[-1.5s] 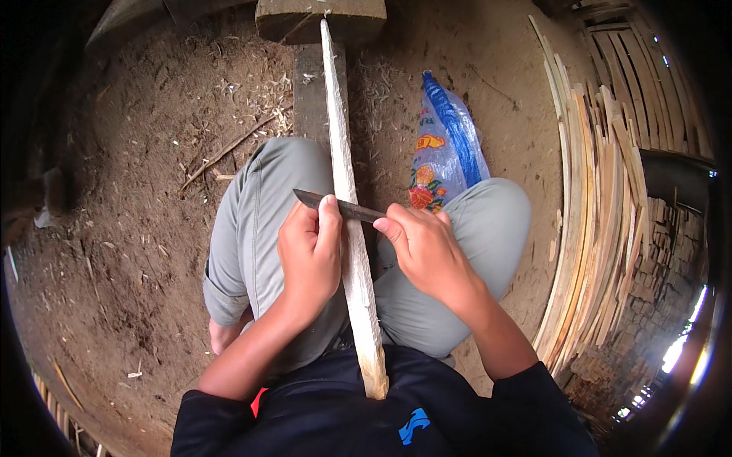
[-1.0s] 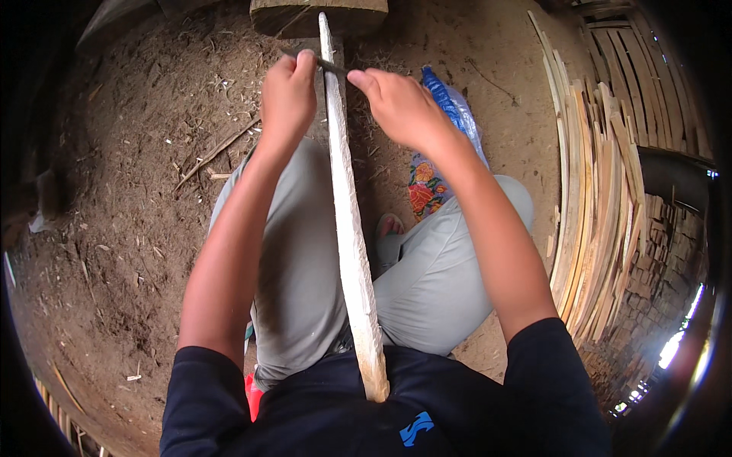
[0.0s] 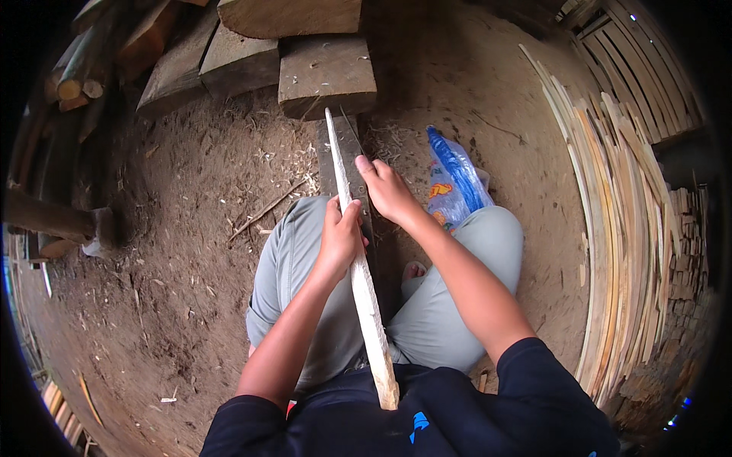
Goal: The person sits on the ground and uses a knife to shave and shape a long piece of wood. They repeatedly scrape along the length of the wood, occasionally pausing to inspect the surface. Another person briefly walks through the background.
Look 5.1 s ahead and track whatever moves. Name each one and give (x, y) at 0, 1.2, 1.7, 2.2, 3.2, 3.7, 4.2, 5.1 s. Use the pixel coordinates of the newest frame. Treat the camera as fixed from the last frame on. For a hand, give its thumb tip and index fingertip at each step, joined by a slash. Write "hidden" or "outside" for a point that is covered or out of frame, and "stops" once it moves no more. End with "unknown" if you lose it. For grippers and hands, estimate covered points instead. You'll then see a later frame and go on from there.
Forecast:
knife with a dark blade: (357, 142) (357, 139) (354, 138) (354, 136) (336, 174) (337, 184) (326, 130) (320, 132)
long tapered pale wooden stick: (359, 260) (354, 258) (351, 252) (350, 254) (348, 238) stops
left hand: (357, 199)/(354, 201) (350, 199)/(348, 197) (348, 201)/(348, 198) (348, 200)/(346, 199) (313, 178)/(325, 202) (316, 177)/(326, 202) (307, 120)/(317, 137) (305, 118)/(305, 141)
right hand: (360, 160)/(367, 176) (334, 167)/(350, 169) (333, 173)/(352, 173) (331, 169)/(349, 169) (357, 181)/(374, 186) (363, 183)/(383, 186) (345, 129)/(359, 135) (340, 136)/(346, 142)

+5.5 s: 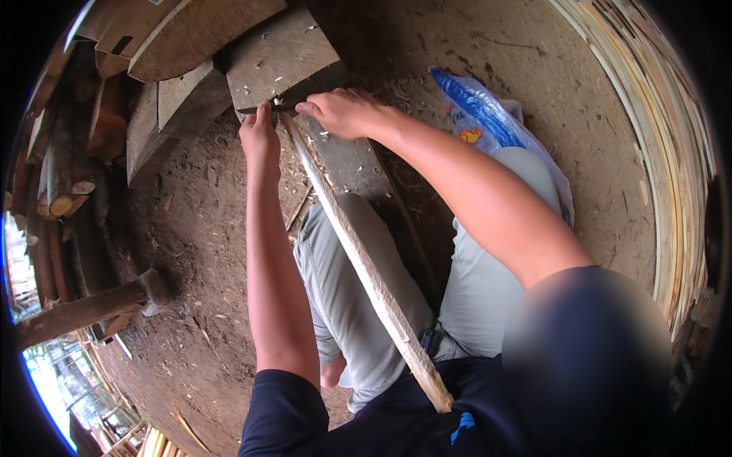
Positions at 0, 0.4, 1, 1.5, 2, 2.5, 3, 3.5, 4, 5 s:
knife with a dark blade: (280, 107) (293, 138) (277, 100) (299, 134) (283, 112) (299, 132) (292, 126) (293, 124) (298, 133) (301, 138)
left hand: (264, 101)/(274, 119) (271, 134)/(283, 156) (259, 96)/(271, 112) (275, 129)/(290, 156) (263, 101)/(276, 121) (279, 126)/(291, 149) (269, 117)/(282, 137) (274, 115)/(279, 137) (275, 120)/(287, 143) (278, 130)/(293, 153)
right hand: (299, 107)/(315, 112) (317, 132)/(336, 134) (293, 98)/(310, 102) (317, 131)/(326, 133) (299, 111)/(310, 119) (317, 131)/(333, 140) (310, 124)/(319, 130) (310, 124)/(325, 137) (314, 134)/(323, 143) (322, 137)/(335, 143)

